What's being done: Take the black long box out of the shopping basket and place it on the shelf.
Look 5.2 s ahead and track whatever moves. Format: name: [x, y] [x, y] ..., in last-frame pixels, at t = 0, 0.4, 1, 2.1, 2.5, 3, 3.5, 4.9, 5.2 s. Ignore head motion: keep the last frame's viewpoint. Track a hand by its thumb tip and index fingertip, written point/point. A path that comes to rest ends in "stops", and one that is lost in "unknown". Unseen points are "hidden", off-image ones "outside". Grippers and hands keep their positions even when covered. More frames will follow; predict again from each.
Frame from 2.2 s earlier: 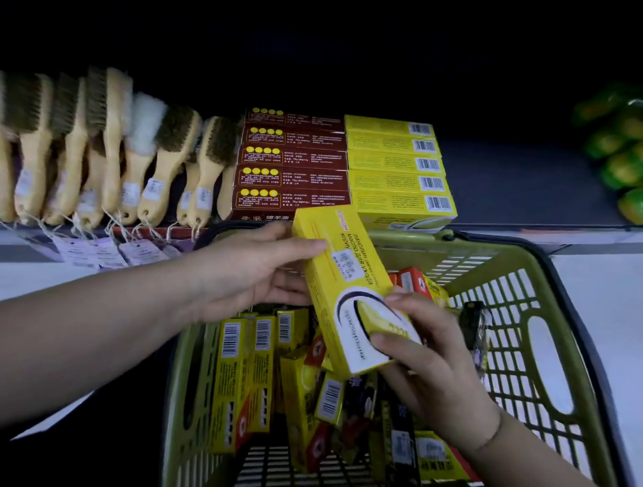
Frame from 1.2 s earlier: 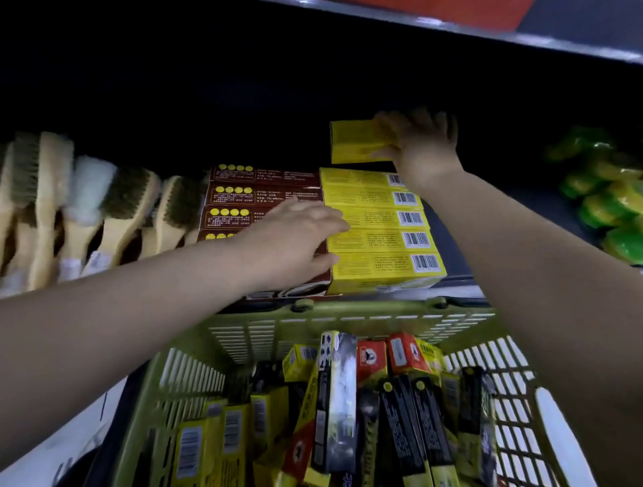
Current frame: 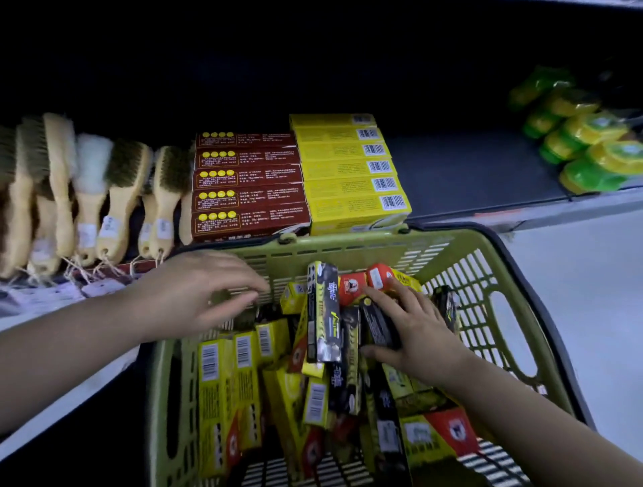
long black box with yellow end: [323, 311] [323, 311] [323, 311] [508, 282] [457, 283] [421, 290] [428, 319] [433, 299] [442, 324]
long black box with yellow end: [382, 336] [382, 336] [382, 336] hidden hidden [535, 314] [461, 338] [475, 317] [506, 332]
left hand: [265, 298]/[273, 296] [281, 287]/[284, 297] [401, 264]/[389, 280] [485, 274]/[460, 261] [465, 302]/[486, 281] [470, 267]/[449, 294] [483, 348]/[459, 323] [463, 288]/[436, 266] [471, 309]/[468, 293]
right hand: [357, 350]/[360, 283] [410, 343]/[409, 278] [478, 314]/[495, 265] [498, 276]/[487, 274] [477, 323]/[481, 285] [499, 327]/[513, 297] [478, 291]/[466, 285] [490, 311]/[452, 309] [488, 307]/[506, 263]

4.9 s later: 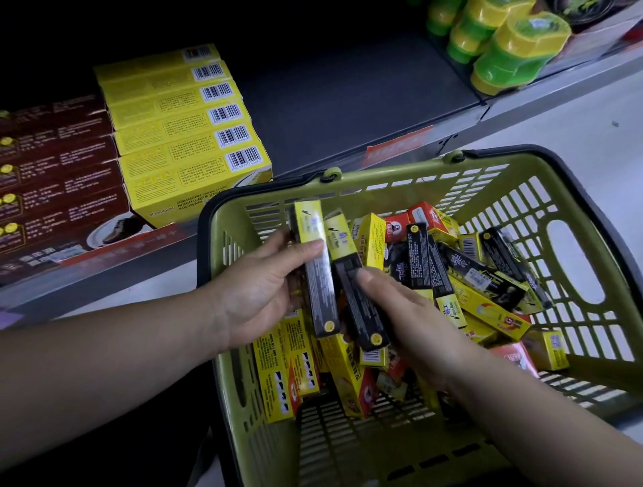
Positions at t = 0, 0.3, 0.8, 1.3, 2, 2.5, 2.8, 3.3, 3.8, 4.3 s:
long black box with yellow end: [315, 267] [325, 298] [313, 309] [304, 302] [296, 275] [256, 210] [162, 148] [184, 135] [231, 94] [221, 118]
long black box with yellow end: [356, 281] [379, 296] [343, 302] [332, 282] [326, 253] [292, 184] [204, 135] [219, 131] [257, 77] [295, 110]
long black box with yellow end: [419, 261] [419, 261] [419, 261] [434, 261] [401, 224] [328, 168] [309, 119] [304, 151] stops
left hand: [324, 253]/[317, 226] [339, 276]/[351, 251] [354, 322]/[366, 291] [364, 300]/[323, 260] [353, 263]/[335, 249] [306, 188]/[306, 165] [221, 126]/[203, 132] [233, 124]/[239, 138] [255, 72]/[260, 78] [231, 87]/[235, 99]
right hand: [355, 276]/[337, 275] [354, 271]/[380, 206] [347, 265]/[341, 220] [421, 260]/[433, 250] [434, 232]/[450, 245] [312, 204]/[321, 174] [331, 123]/[316, 101] [319, 155]/[298, 136] [241, 83]/[256, 69] [291, 122]/[296, 99]

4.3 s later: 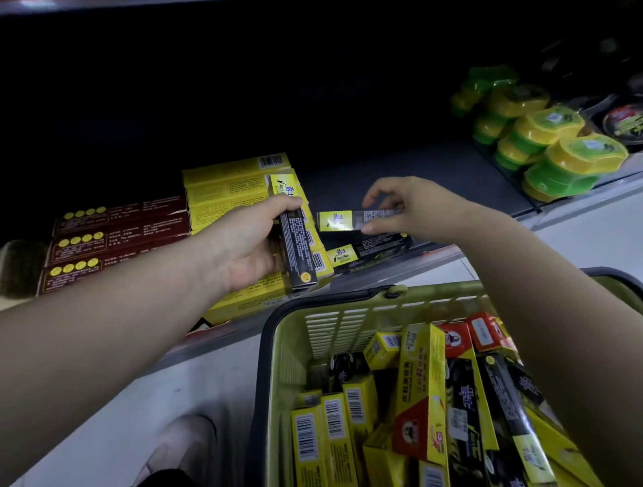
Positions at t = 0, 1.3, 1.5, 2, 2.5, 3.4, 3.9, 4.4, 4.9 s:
long black box with yellow end: [293, 231] [341, 204] [363, 200] [349, 222] [353, 218] stops
long black box with yellow end: [360, 221] [359, 234] stops
long black box with yellow end: [463, 417] [463, 417] [463, 417] [463, 417] [463, 417] [367, 409] [370, 413] [371, 425] [380, 413]
long black box with yellow end: outside outside outside outside outside outside outside outside [456, 401]
left hand: [305, 202]/[307, 212] [325, 200]/[319, 205] [315, 243]/[315, 220] [332, 265]/[325, 226] [418, 399]/[430, 392] [417, 411]/[365, 365] [410, 411]/[403, 388] [417, 431]/[401, 399] [421, 418]/[415, 388]
right hand: [356, 234]/[360, 209] [355, 216]/[348, 192] [385, 201]/[369, 180] [354, 222]/[345, 203] [474, 389]/[472, 358] [443, 424]/[413, 394] outside/[517, 460] outside/[502, 457] [457, 379]/[414, 402]

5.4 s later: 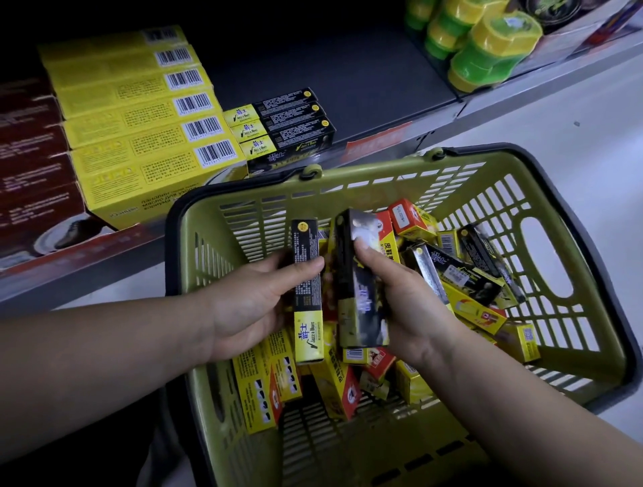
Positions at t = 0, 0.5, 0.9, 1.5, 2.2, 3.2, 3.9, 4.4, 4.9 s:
long black box with yellow end: [307, 290] [311, 285] [299, 290] [295, 271] [185, 138] [139, 97] [158, 84] [165, 97] [195, 96]
long black box with yellow end: [361, 279] [350, 280] [328, 295] [325, 271] [219, 138] [171, 98] [260, 20] [260, 82] [257, 80]
long black box with yellow end: [430, 276] [430, 276] [428, 274] [362, 256] [299, 76] [261, 96] stops
left hand: [327, 269]/[319, 250] [329, 263]/[327, 251] [334, 300]/[321, 266] [335, 256]/[331, 249] [220, 111]/[238, 123] [166, 78]/[176, 85] [180, 58]/[176, 72] [182, 62]/[164, 86] [221, 66]/[200, 58]
right hand: [352, 243]/[320, 257] [337, 245]/[318, 249] [407, 271]/[409, 255] [365, 283]/[384, 270] [284, 88]/[310, 11] [262, 93]/[264, 88] outside [263, 70]/[260, 74] [210, 98]/[187, 48]

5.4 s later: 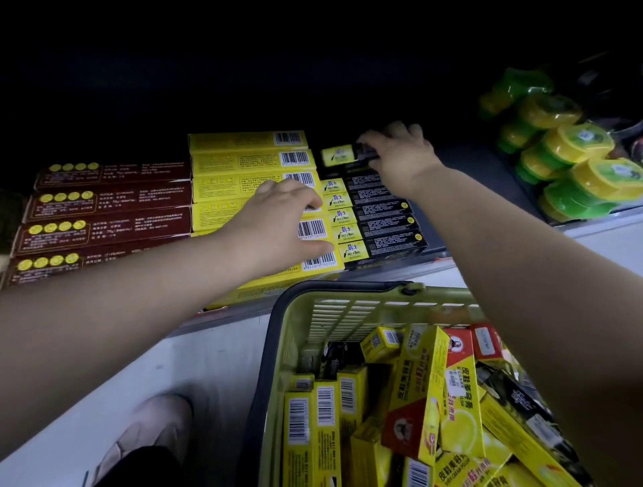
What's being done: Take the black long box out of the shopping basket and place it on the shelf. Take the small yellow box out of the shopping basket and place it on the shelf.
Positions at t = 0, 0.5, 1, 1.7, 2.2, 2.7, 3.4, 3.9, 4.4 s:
long black box with yellow end: [357, 154] [358, 170] stops
long black box with yellow end: [530, 417] [530, 417] [528, 403] [470, 433] [407, 431] [414, 440] [419, 429] [310, 232] [268, 181]
long black box with yellow end: [600, 443] [600, 443] [600, 443] [600, 443] [573, 409] [569, 417] [449, 442] [427, 185] [351, 155]
left hand: [336, 243]/[325, 196] [355, 243]/[349, 204] [463, 406]/[471, 389] [470, 452]/[456, 402] [410, 390]/[434, 408] [444, 439]/[436, 413] [457, 461]/[441, 382] [349, 227]/[332, 229] [293, 190]/[288, 172]
right hand: [379, 159]/[360, 134] [369, 188]/[363, 164] [496, 404]/[492, 380] [462, 466]/[456, 413] [550, 415]/[571, 384] [564, 434]/[577, 404] [441, 393]/[435, 356] [442, 164]/[449, 159] [357, 142]/[371, 148]

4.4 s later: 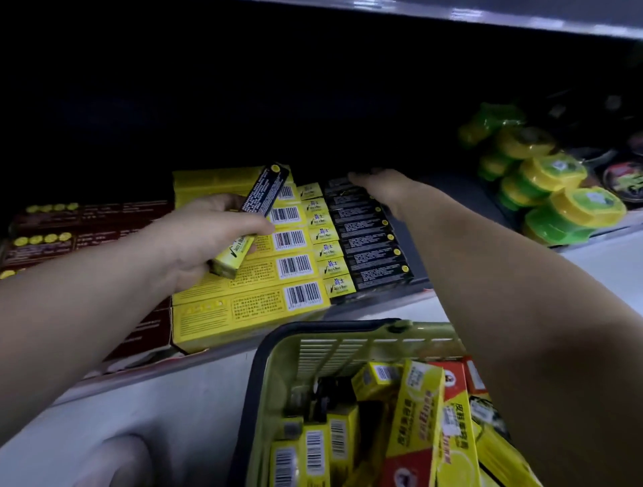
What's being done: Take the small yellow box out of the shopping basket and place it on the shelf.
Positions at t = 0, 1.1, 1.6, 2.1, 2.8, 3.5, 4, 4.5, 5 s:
long black box with yellow end: [251, 220] [329, 163] [329, 180] stops
small yellow box with red corner: [414, 427] [414, 427] [414, 427] [409, 426] [382, 451] [370, 447] [370, 435] [357, 439] [379, 458]
small yellow box with red corner: [455, 424] [455, 424] [455, 424] [455, 424] [455, 424] [474, 432] [444, 473] [475, 467] outside
left hand: [277, 228]/[272, 209] [300, 268]/[299, 218] [315, 277]/[324, 235] [382, 461]/[402, 460] [409, 449]/[423, 438] outside/[384, 403] [397, 415]/[409, 401] [383, 432]/[376, 399] outside/[403, 423]
right hand: [342, 174]/[356, 179] [346, 166]/[342, 146] [351, 210]/[334, 186] [403, 419]/[433, 364] [414, 461]/[388, 437] [455, 446]/[463, 421] outside/[386, 440] [479, 482]/[410, 442] [420, 465]/[378, 445]

